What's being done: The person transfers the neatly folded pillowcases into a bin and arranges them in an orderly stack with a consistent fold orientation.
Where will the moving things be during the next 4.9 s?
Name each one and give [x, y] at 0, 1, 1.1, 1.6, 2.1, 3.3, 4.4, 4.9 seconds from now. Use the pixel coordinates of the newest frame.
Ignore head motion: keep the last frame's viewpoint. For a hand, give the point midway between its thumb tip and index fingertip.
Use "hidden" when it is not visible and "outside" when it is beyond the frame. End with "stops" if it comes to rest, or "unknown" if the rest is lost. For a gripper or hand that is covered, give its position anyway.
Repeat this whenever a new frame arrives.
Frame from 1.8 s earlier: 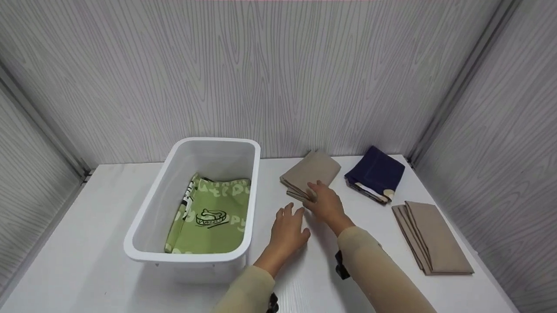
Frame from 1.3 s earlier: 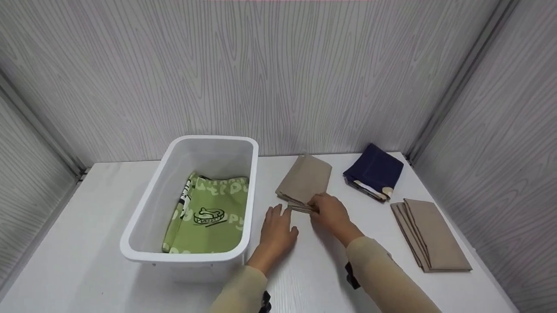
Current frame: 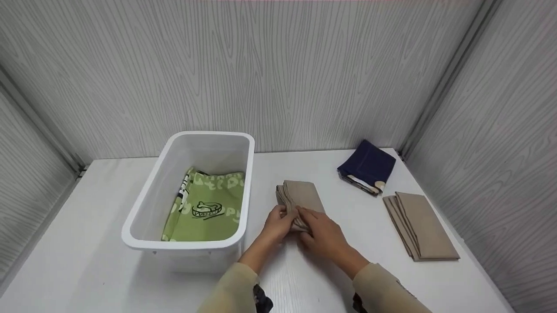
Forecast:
folded beige pillowcase: [301, 202] [311, 208] [313, 206] [313, 200] [328, 207] [315, 221] [321, 232] [331, 231]
left hand: [290, 205] [285, 209] [291, 209] [319, 207] [328, 221] [305, 229] [345, 274] [315, 217]
right hand: [295, 214] [329, 190] [332, 190] [328, 198] [358, 201] [325, 216] [315, 205] [343, 194]

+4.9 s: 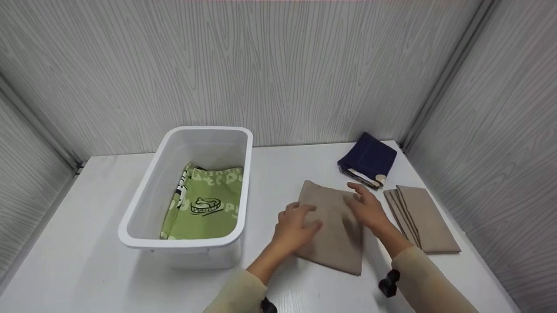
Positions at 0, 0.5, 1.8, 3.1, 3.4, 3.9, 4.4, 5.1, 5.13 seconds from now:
folded beige pillowcase: [332, 226] [328, 226] [332, 236] [314, 232] [314, 238] [314, 235] [320, 230] stops
left hand: [315, 212] [296, 197] [302, 229] [299, 248] [322, 270] [351, 281] [313, 229] [279, 212] [279, 212]
right hand: [344, 188] [372, 204] [351, 208] [320, 230] [313, 211] [290, 205] [328, 199] [356, 204] [357, 204]

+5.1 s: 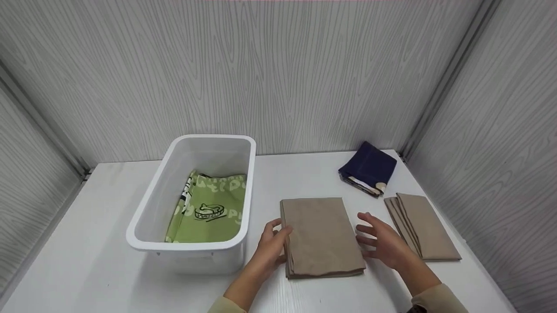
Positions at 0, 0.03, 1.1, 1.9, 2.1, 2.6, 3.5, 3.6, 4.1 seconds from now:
folded beige pillowcase: [321, 237] [321, 237] [321, 237] [326, 233] [330, 231] [336, 223] [333, 210] [331, 208] hidden
left hand: [281, 218] [282, 218] [290, 215] [293, 219] [296, 216] [302, 207] [294, 191] [292, 189] unknown
right hand: [357, 211] [357, 211] [343, 217] [346, 221] [349, 219] [355, 212] [356, 200] [354, 197] unknown

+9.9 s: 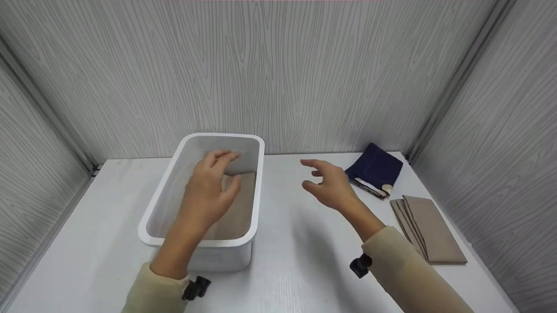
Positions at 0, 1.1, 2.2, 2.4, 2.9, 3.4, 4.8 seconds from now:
folded beige pillowcase: [428, 230] [423, 226] [418, 228] [413, 228] [398, 228] [376, 225] [329, 224]
left hand: [239, 163] [407, 264] [422, 271] [416, 271] [396, 270] [371, 265] [325, 257]
right hand: [300, 168] [428, 221] [418, 238] [412, 239] [397, 240] [374, 238] [336, 228]

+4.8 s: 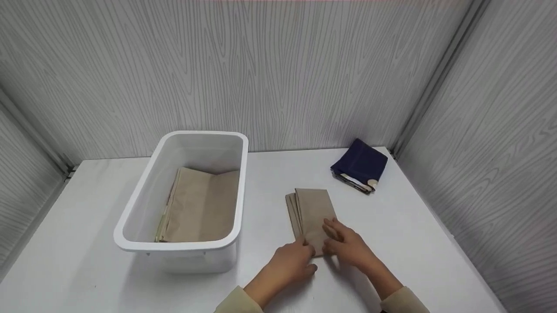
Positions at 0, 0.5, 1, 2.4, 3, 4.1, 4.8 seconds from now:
folded beige pillowcase: [314, 222] [315, 223] [317, 225] [317, 228] [319, 230] [320, 231] [325, 221]
left hand: [311, 254] [290, 216] [289, 214] [289, 204] [286, 200] [303, 215] [307, 205]
right hand: [322, 224] [344, 214] [341, 214] [340, 213] [339, 209] [333, 220] [338, 210]

